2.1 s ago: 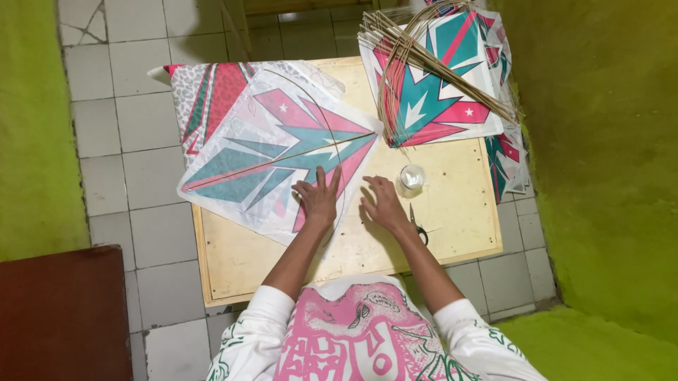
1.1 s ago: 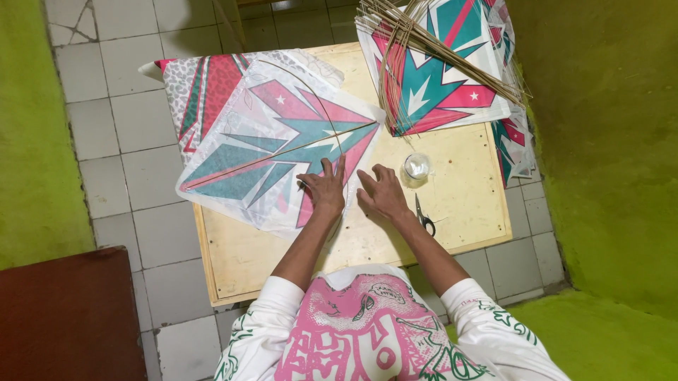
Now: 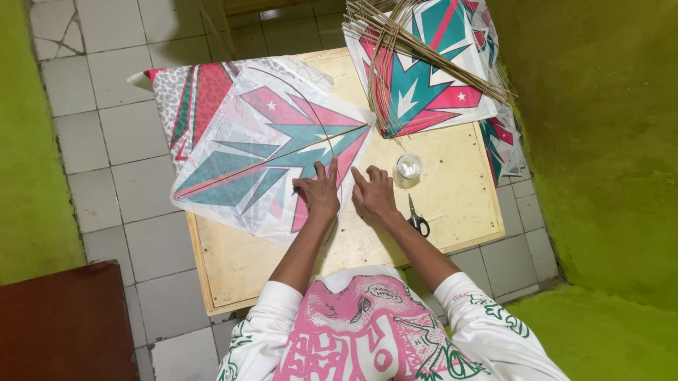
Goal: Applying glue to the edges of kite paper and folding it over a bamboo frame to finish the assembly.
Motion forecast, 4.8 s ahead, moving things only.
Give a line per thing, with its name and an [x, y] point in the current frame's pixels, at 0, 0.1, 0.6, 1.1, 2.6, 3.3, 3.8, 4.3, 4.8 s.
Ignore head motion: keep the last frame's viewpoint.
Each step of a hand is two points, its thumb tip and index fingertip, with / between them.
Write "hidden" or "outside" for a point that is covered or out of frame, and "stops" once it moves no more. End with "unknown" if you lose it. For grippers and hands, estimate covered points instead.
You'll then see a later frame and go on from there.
translucent teal and pink kite with bamboo frame: [276, 159] [276, 159] [276, 159] [276, 159] [270, 176] [270, 189] stops
left hand: [324, 201]/[333, 161] [323, 200]/[333, 161] [324, 200]/[334, 160] [319, 214]/[323, 178] [263, 262]/[236, 263] [285, 222]/[280, 210] [345, 185]/[347, 180] [341, 186]/[343, 184] [333, 188]/[343, 180]
right hand: [357, 186]/[354, 170] [356, 190]/[351, 175] [357, 192]/[352, 179] [361, 179]/[367, 160] [365, 156]/[380, 153] [402, 177]/[411, 174] stops

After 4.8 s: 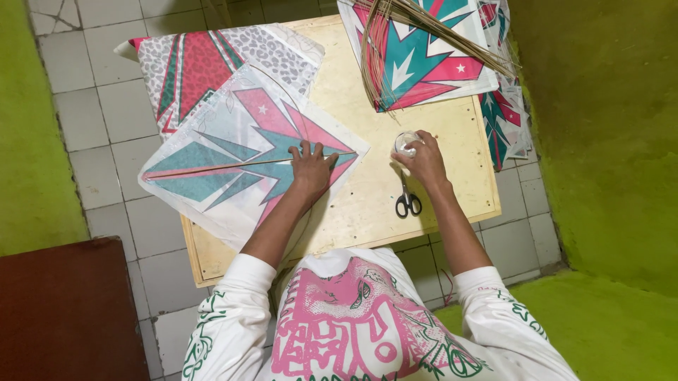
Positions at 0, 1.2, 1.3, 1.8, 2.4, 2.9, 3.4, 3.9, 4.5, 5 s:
right hand: [394, 157]/[407, 149] [408, 164]/[411, 155] [408, 164]/[410, 151] [405, 164]/[404, 155] [385, 157]/[397, 149] [392, 158]/[406, 145] [347, 198]/[344, 181] [337, 208]/[337, 191] stops

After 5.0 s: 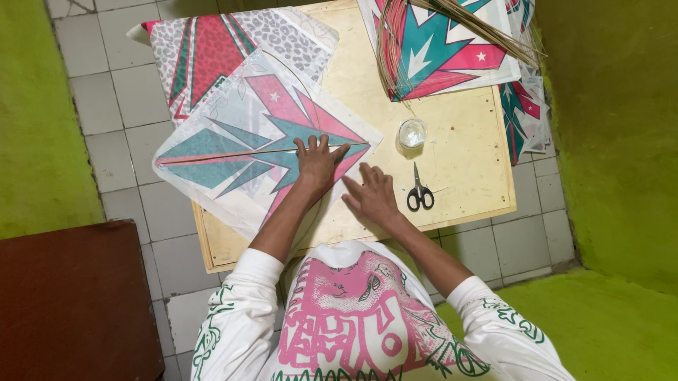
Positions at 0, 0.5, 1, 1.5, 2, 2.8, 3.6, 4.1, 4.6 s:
right hand: [345, 196]/[345, 179] [343, 195]/[343, 181] [337, 211]/[335, 192] [335, 211]/[335, 191] [397, 147]/[411, 135] [406, 145]/[422, 140] [354, 188]/[351, 172] [357, 184]/[354, 166] [357, 184]/[354, 170]

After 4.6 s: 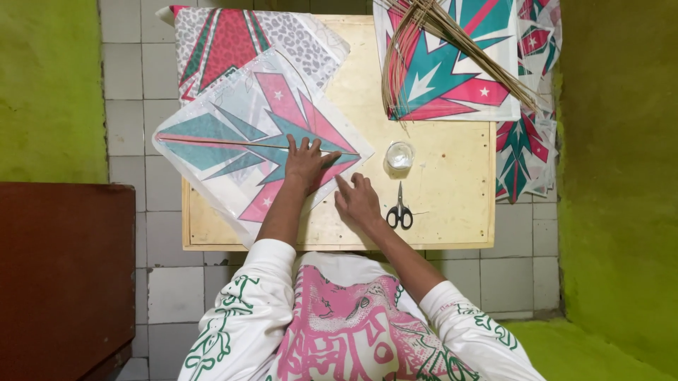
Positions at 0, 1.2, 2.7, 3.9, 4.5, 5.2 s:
right hand: [338, 192]/[338, 178] [387, 165]/[399, 161] [339, 190]/[341, 174] [338, 185]/[348, 164] [343, 181]/[353, 162] [346, 176]/[357, 156]

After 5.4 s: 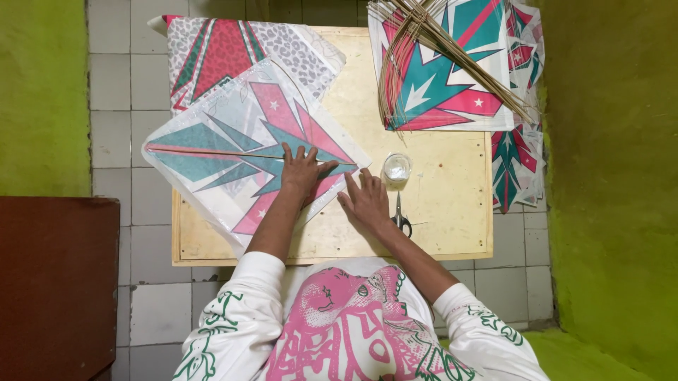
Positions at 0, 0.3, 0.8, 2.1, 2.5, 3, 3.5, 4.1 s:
right hand: [340, 192]/[348, 174] [342, 187]/[353, 170] [340, 189]/[351, 173] [336, 199]/[343, 180] [345, 188]/[351, 172] [347, 185]/[356, 166] [344, 185]/[356, 168] [329, 208]/[335, 191]

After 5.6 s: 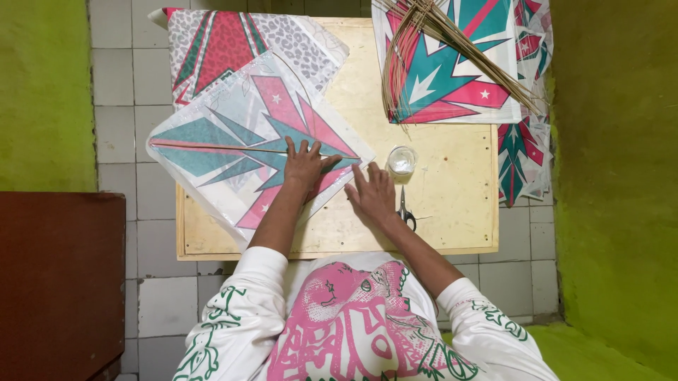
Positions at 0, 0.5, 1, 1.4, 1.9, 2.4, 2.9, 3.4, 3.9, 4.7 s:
translucent teal and pink kite with bamboo frame: [261, 150] [261, 150] [261, 150] [261, 150] [261, 150] [260, 151] [273, 153] [271, 134] stops
left hand: [308, 189]/[338, 156] [308, 190]/[339, 157] [308, 188]/[338, 156] [308, 188]/[338, 156] [306, 182]/[328, 156] [310, 178]/[309, 177] [314, 196]/[313, 193] [284, 187]/[287, 190] [283, 185]/[287, 183] [315, 195]/[304, 171]
right hand: [349, 185]/[355, 167] [350, 179]/[362, 163] [331, 204]/[335, 187] [325, 216]/[325, 197] [375, 175]/[383, 160] [409, 177]/[421, 164] [409, 176]/[416, 165] [390, 169]/[400, 164] [389, 170]/[401, 168] [388, 169]/[403, 162]

